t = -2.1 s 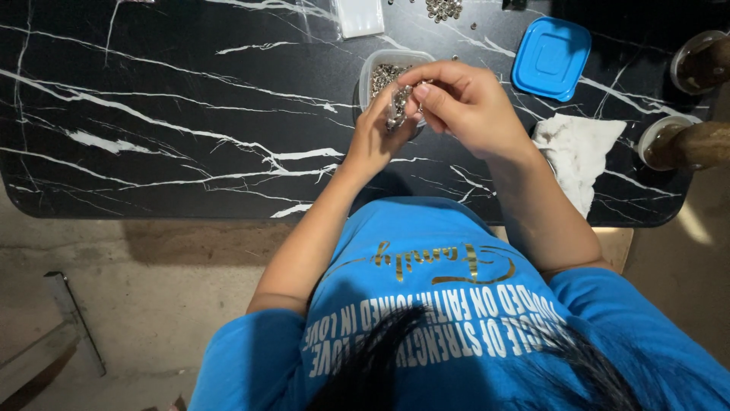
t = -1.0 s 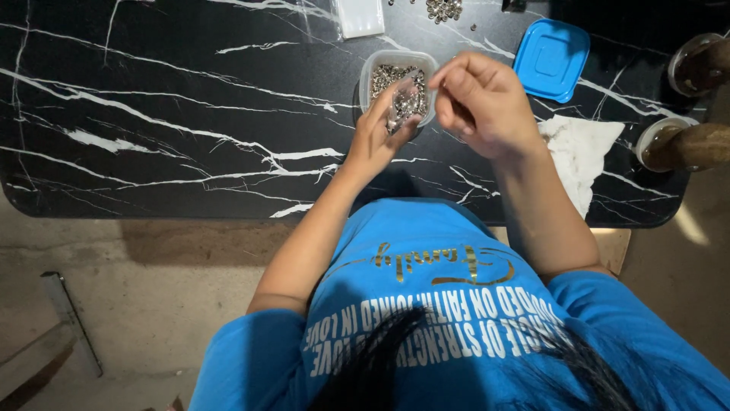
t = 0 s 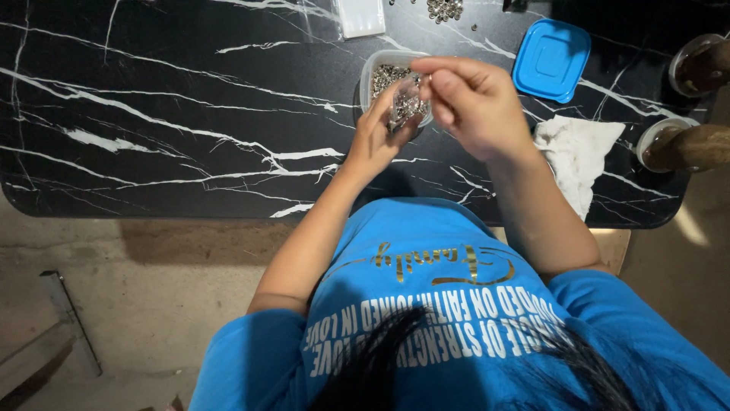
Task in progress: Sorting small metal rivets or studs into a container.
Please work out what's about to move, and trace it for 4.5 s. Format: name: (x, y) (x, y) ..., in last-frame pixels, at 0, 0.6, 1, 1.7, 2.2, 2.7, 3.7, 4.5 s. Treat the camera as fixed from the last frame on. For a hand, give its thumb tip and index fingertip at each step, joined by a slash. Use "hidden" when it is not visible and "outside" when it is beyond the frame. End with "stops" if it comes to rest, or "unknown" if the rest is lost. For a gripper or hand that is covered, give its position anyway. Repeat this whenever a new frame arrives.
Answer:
right hand: (436, 79)/(419, 67) (447, 73)/(436, 72) (439, 80)/(421, 74) (471, 54)/(454, 75) (421, 92)/(409, 86) (449, 76)/(443, 66) outside (449, 97)/(442, 77)

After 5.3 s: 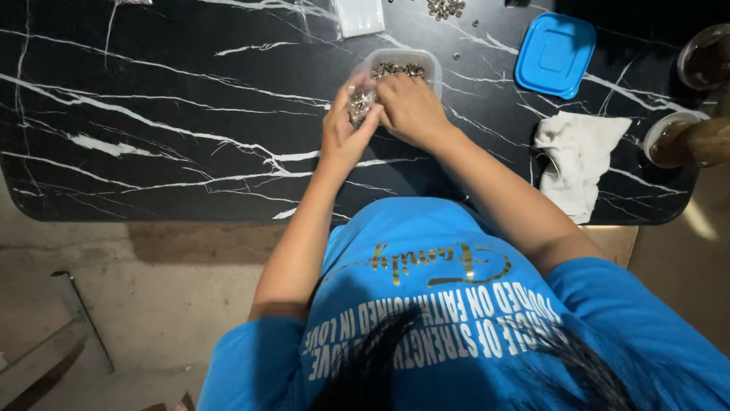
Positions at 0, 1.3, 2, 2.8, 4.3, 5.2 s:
small clear plastic bag of rivets: (360, 102) (370, 100) (373, 99) (380, 99) (375, 100) (383, 103)
handful of metal rivets: hidden (426, 87) (429, 82) (422, 89) hidden (439, 68)
left hand: (379, 109)/(363, 77) (387, 109)/(372, 72) (389, 108)/(375, 72) (393, 117)/(383, 70) (391, 109)/(377, 73) (398, 110)/(387, 74)
right hand: (377, 109)/(374, 89) (415, 63)/(409, 60) (428, 34)/(426, 36) (395, 95)/(393, 92) outside (443, 38)/(420, 37)

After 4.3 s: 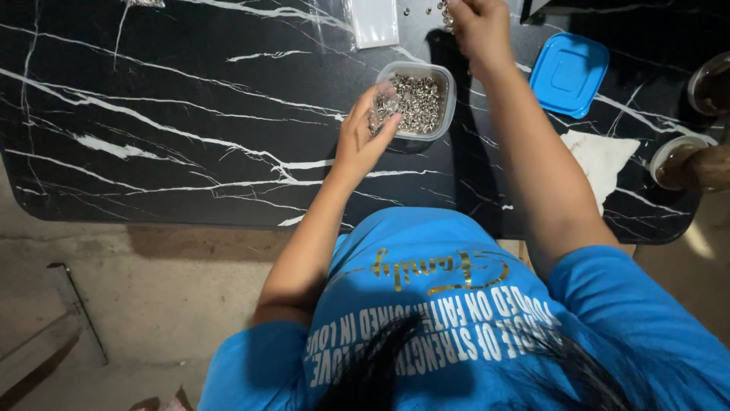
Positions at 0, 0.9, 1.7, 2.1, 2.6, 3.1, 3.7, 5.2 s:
small clear plastic bag of rivets: (383, 110) (391, 112) (389, 111) (391, 111) (396, 107) (396, 106) (399, 105) (403, 107)
handful of metal rivets: hidden (447, 81) (452, 91) (450, 98) (446, 88) hidden hidden hidden
left hand: (398, 119)/(386, 84) (405, 120)/(396, 84) (402, 119)/(395, 85) (402, 119)/(395, 85) (406, 121)/(399, 82) (405, 122)/(397, 81) (414, 119)/(404, 78) (422, 119)/(410, 79)
right hand: (452, 1)/(451, 13) (453, 52)/(430, 50) (449, 64)/(434, 61) (448, 65)/(435, 73) (426, 87)/(418, 87) (422, 85)/(410, 84) (459, 64)/(447, 76) (447, 81)/(432, 80)

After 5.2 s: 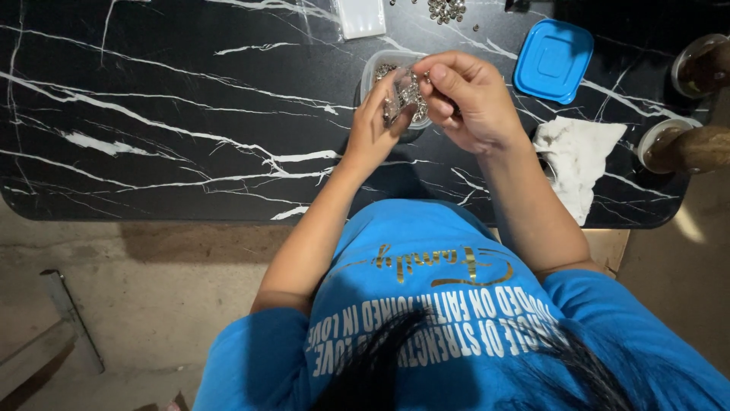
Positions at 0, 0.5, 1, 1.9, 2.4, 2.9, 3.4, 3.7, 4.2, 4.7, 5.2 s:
right hand: (439, 69)/(424, 69) (431, 77)/(416, 73) (456, 59)/(438, 61) (433, 80)/(414, 64) (467, 54)/(447, 73) (444, 70)/(427, 65) (427, 82)/(412, 67) (471, 51)/(453, 71) (437, 75)/(426, 71) (448, 73)/(429, 58) (457, 59)/(434, 68)

